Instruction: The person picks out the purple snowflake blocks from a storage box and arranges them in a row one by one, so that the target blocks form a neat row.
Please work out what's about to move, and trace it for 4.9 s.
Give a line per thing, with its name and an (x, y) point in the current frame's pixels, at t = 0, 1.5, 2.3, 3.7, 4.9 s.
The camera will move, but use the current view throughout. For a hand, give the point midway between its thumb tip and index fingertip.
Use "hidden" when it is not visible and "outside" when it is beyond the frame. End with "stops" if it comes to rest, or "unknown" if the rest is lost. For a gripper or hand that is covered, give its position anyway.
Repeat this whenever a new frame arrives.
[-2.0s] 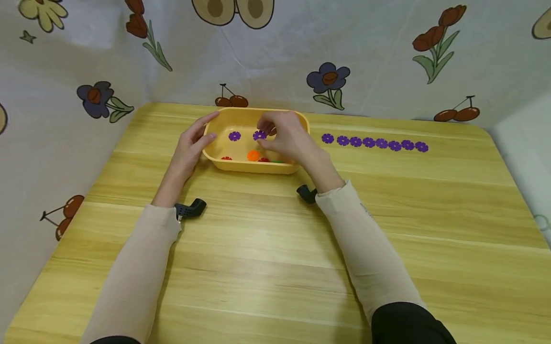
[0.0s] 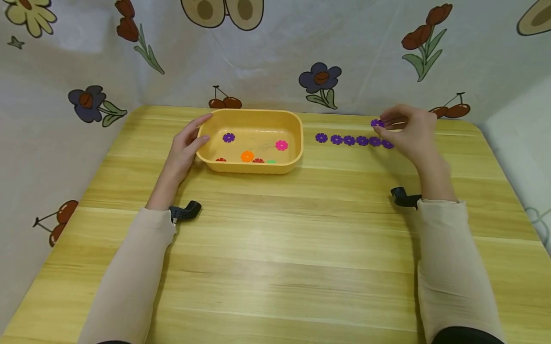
purple snowflake block: (378, 123) (428, 143) hidden (427, 144) (427, 144)
right hand: (383, 122) (434, 140) (417, 124) (323, 113) (253, 130)

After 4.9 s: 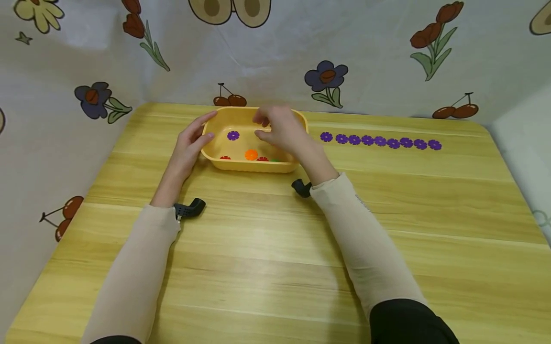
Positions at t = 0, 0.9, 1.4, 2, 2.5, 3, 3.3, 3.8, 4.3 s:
purple snowflake block: (233, 136) (233, 136) (235, 141) (239, 138) (252, 132) (275, 119) (294, 114) (334, 114) (378, 118)
right hand: (258, 128) (231, 139) (236, 143) (238, 137) (249, 130) (274, 116) (295, 112) (336, 111) (380, 113)

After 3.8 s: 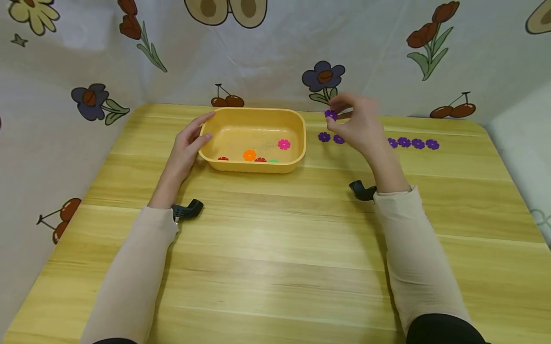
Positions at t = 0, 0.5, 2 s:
purple snowflake block: (331, 115) (375, 118) (451, 141)
right hand: (333, 112) (377, 113) (454, 134)

